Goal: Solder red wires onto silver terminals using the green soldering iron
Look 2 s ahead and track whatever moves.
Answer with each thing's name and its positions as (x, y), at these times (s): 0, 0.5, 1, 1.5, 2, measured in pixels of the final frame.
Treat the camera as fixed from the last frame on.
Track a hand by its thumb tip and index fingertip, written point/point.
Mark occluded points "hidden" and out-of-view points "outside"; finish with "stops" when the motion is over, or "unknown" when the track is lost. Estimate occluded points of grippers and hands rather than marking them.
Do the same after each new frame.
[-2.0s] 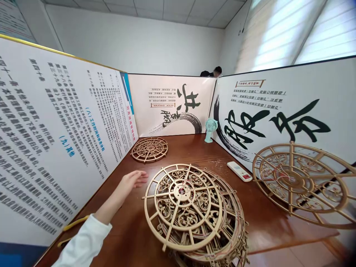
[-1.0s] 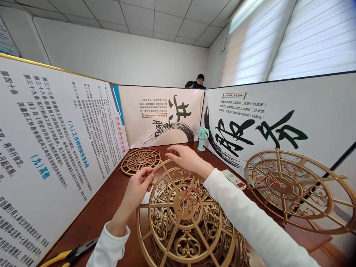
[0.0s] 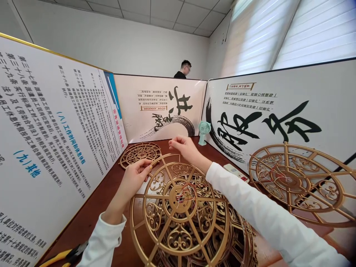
right hand: (170, 141)/(172, 147) (202, 148)/(205, 149) (158, 149)/(159, 150) (160, 144)/(162, 149) (191, 144)/(192, 146)

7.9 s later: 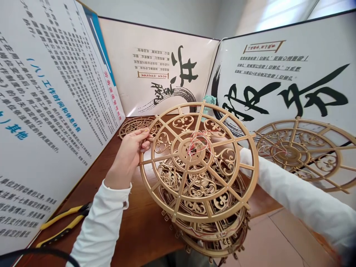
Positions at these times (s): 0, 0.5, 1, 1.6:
round gold lattice frame with red wires: (194, 150) (185, 138) (180, 138) (179, 139)

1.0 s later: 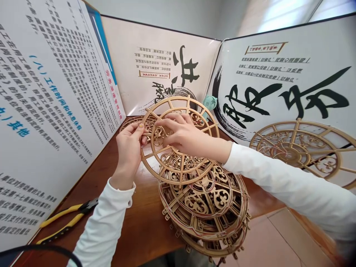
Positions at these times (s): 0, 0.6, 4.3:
round gold lattice frame with red wires: (181, 138) (181, 138) (174, 133)
left hand: (147, 125)/(146, 126) (146, 127)/(146, 127) (134, 128)/(130, 128)
right hand: (172, 140)/(164, 148) (172, 136)/(169, 144) (206, 129)/(207, 132)

